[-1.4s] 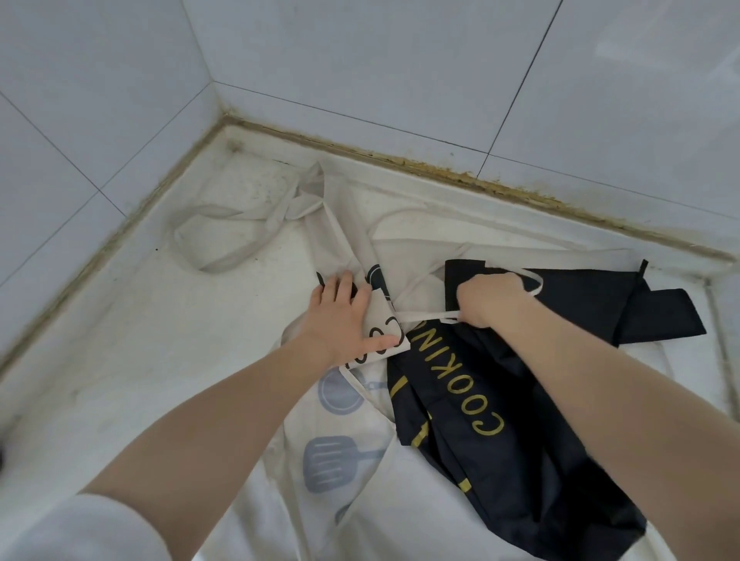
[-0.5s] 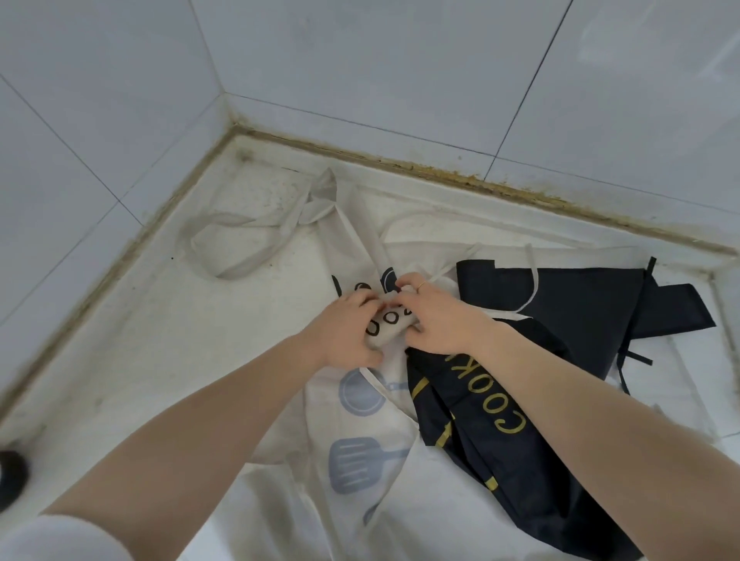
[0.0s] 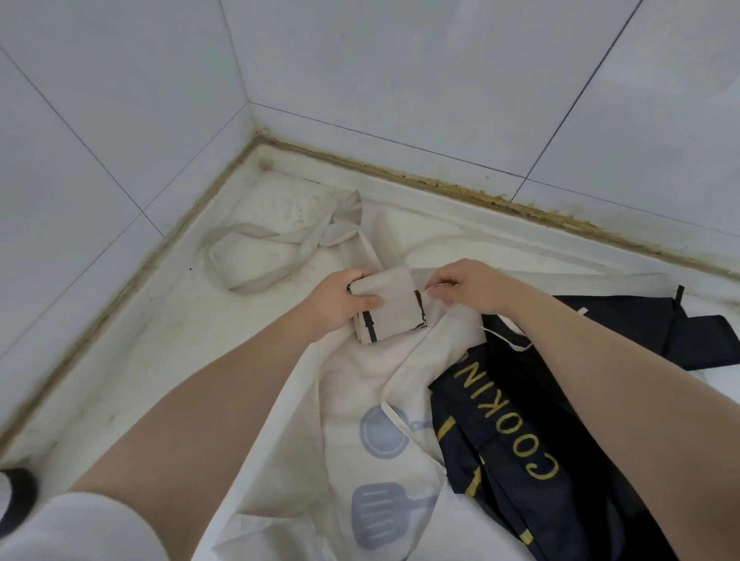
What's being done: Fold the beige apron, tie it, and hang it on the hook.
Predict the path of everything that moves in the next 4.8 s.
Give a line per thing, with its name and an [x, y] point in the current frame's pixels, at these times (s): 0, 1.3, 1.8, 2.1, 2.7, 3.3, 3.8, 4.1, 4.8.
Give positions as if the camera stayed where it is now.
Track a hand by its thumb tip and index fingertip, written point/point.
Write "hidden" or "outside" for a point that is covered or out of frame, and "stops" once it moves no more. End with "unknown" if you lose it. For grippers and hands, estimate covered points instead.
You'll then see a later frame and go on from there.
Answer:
beige apron with black print: [387, 301] [387, 278] [446, 248] [561, 265] [721, 411] [673, 346] outside outside outside
left hand: [380, 301]/[381, 284] [385, 275]/[353, 242] [462, 215]/[455, 204] [592, 271]/[585, 241] [688, 382]/[701, 359] [641, 318]/[683, 297] [703, 334]/[660, 251] [734, 387]/outside outside
right hand: [426, 290]/[426, 297] [402, 238]/[401, 241] [433, 164]/[427, 176] [620, 133]/[625, 117] outside outside outside outside outside

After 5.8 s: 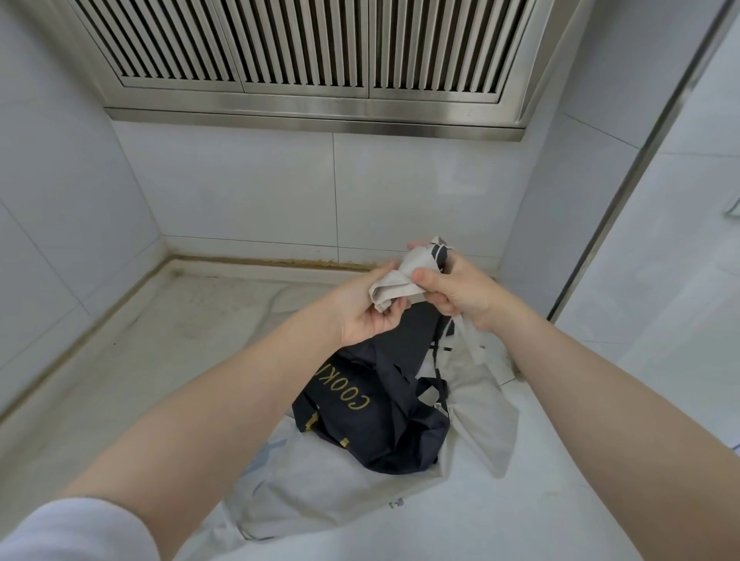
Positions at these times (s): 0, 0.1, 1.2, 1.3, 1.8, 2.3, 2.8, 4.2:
beige apron with black print: [407, 275] [413, 280] [398, 265] [383, 255] [417, 312] [397, 293] stops
left hand: [400, 256]/[416, 272] [413, 245]/[432, 283] [415, 268]/[417, 259] [412, 256]/[405, 264] [406, 313]/[421, 298] [408, 308]/[392, 306] [385, 285]/[381, 262] [373, 286]/[378, 283]
right hand: [406, 269]/[414, 265] [408, 265]/[427, 275] [395, 270]/[387, 259] [383, 286]/[375, 269] [432, 308]/[442, 304] [405, 304]/[420, 308] [405, 329]/[392, 317] [420, 272]/[419, 265]

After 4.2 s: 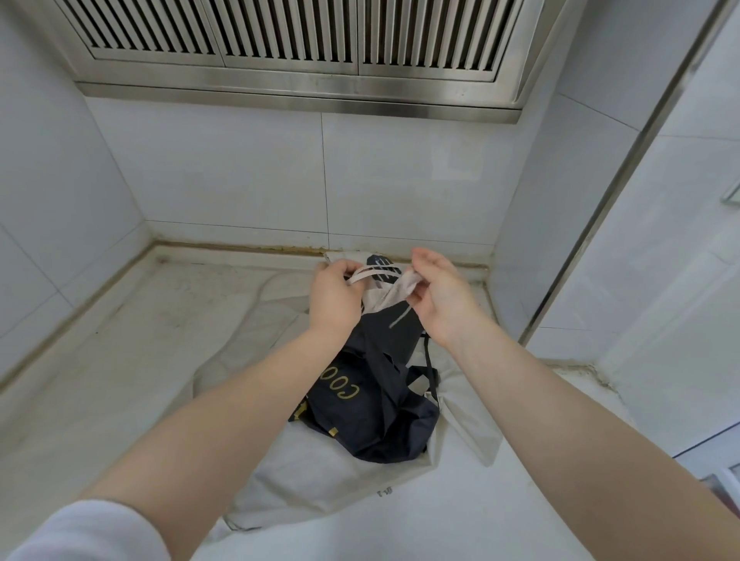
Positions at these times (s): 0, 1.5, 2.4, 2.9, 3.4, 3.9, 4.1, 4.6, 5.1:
beige apron with black print: [382, 282] [360, 284] [323, 290] [354, 285] [348, 273] [307, 269] [304, 281] [323, 264] [334, 255]
left hand: [361, 274]/[366, 271] [361, 281]/[361, 275] [303, 292]/[319, 281] [348, 275]/[356, 265] [324, 260]/[328, 255] [300, 280]/[303, 256] [287, 282]/[304, 267] [295, 263]/[318, 249] [319, 266]/[320, 257]
right hand: [409, 260]/[408, 253] [370, 277]/[361, 258] [431, 266]/[427, 273] [380, 283]/[365, 287] [378, 355]/[362, 319] [344, 292]/[340, 321] [374, 231]/[369, 242] [331, 240]/[335, 250] [348, 232]/[360, 232]

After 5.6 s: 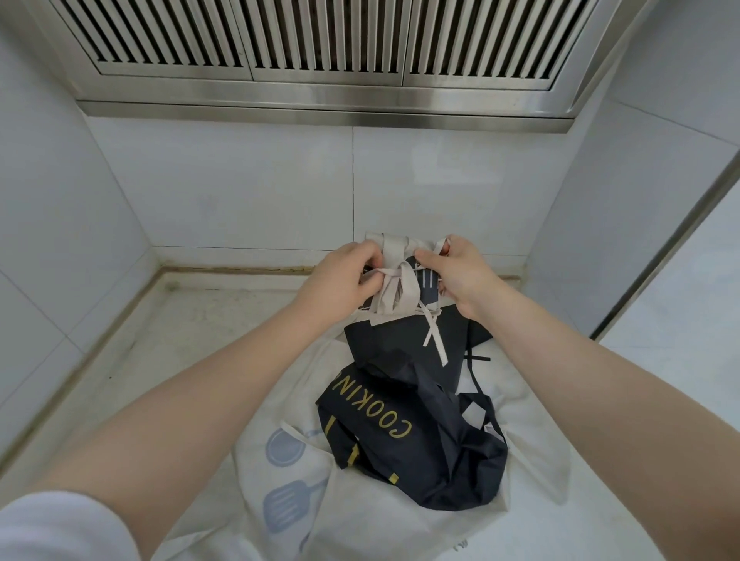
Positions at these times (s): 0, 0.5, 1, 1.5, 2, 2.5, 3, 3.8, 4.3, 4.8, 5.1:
beige apron with black print: [402, 279] [403, 276] [409, 274] [414, 262] [408, 277] [415, 282] [377, 411] [381, 420] [403, 401] [407, 402] [402, 422]
left hand: [379, 271]/[376, 268] [365, 275]/[375, 257] [389, 255]/[392, 241] [338, 207]/[317, 217] [373, 232]/[396, 252] [392, 254]/[413, 262] [368, 393]/[373, 410] [386, 380]/[385, 403] [402, 387]/[399, 403] [411, 374]/[410, 393] [402, 408]/[397, 412]
right hand: [415, 252]/[434, 255] [409, 247]/[428, 252] [423, 247]/[440, 251] [437, 245]/[456, 252] [427, 258]/[447, 265] [435, 258]/[455, 265] [403, 400]/[409, 408] [381, 375]/[364, 369] [416, 372]/[436, 377] [430, 402]/[438, 408] [395, 412]/[407, 405]

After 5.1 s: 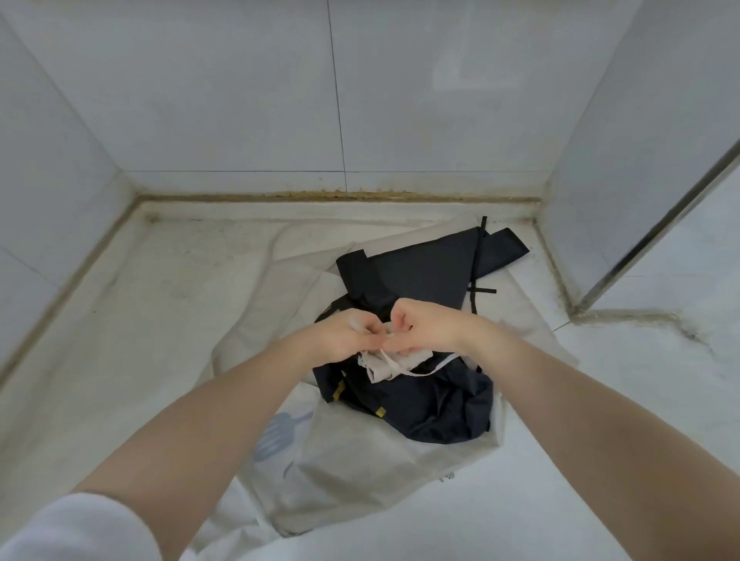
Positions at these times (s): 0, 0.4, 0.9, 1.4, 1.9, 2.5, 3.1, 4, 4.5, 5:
beige apron with black print: [388, 359] [385, 342] [384, 345] [381, 360] [392, 357] [385, 363] [376, 367] [378, 374] [388, 367] [392, 365]
left hand: [389, 344]/[384, 348] [380, 313]/[380, 311] [364, 310]/[378, 332] [364, 299]/[362, 324] [400, 321]/[393, 344] [390, 337]/[371, 358] [380, 324]/[367, 348] [377, 354]/[369, 361] [381, 346]/[380, 343] [381, 357]/[370, 376]
right hand: [380, 348]/[394, 341] [381, 313]/[385, 322] [401, 310]/[384, 309] [363, 340]/[383, 346] [401, 303]/[383, 309] [360, 299]/[350, 296] [379, 339]/[363, 310] [393, 349]/[373, 336] [389, 338]/[397, 344] [401, 343]/[406, 343]

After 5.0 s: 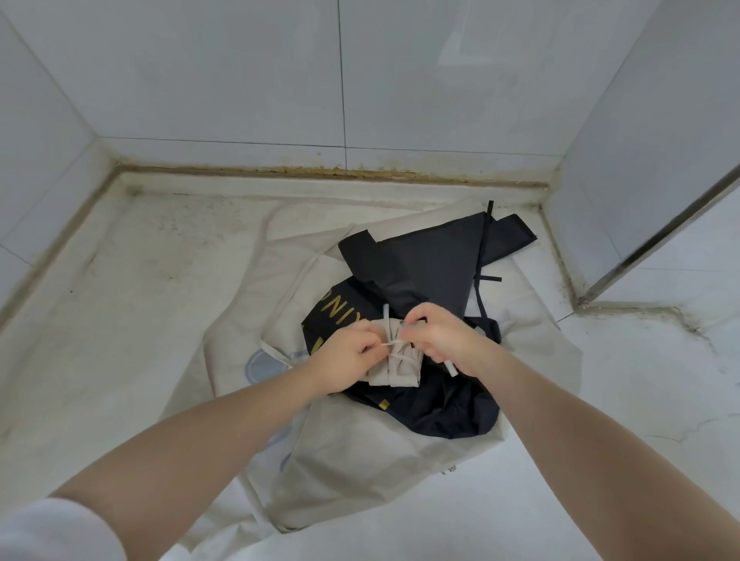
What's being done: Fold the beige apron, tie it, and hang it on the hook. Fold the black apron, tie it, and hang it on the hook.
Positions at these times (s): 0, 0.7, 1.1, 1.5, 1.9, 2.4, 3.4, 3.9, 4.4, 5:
beige apron with black print: [394, 355] [395, 294] [392, 290] [401, 254] [432, 195] outside hidden hidden hidden hidden
left hand: [383, 346]/[371, 366] [383, 243]/[381, 264] [384, 233]/[384, 244] [406, 180]/[423, 192] [463, 119]/[459, 151] outside unknown
right hand: [404, 332]/[409, 332] [427, 254]/[448, 270] [420, 237]/[443, 255] [426, 211]/[439, 218] [451, 129]/[442, 150] outside unknown

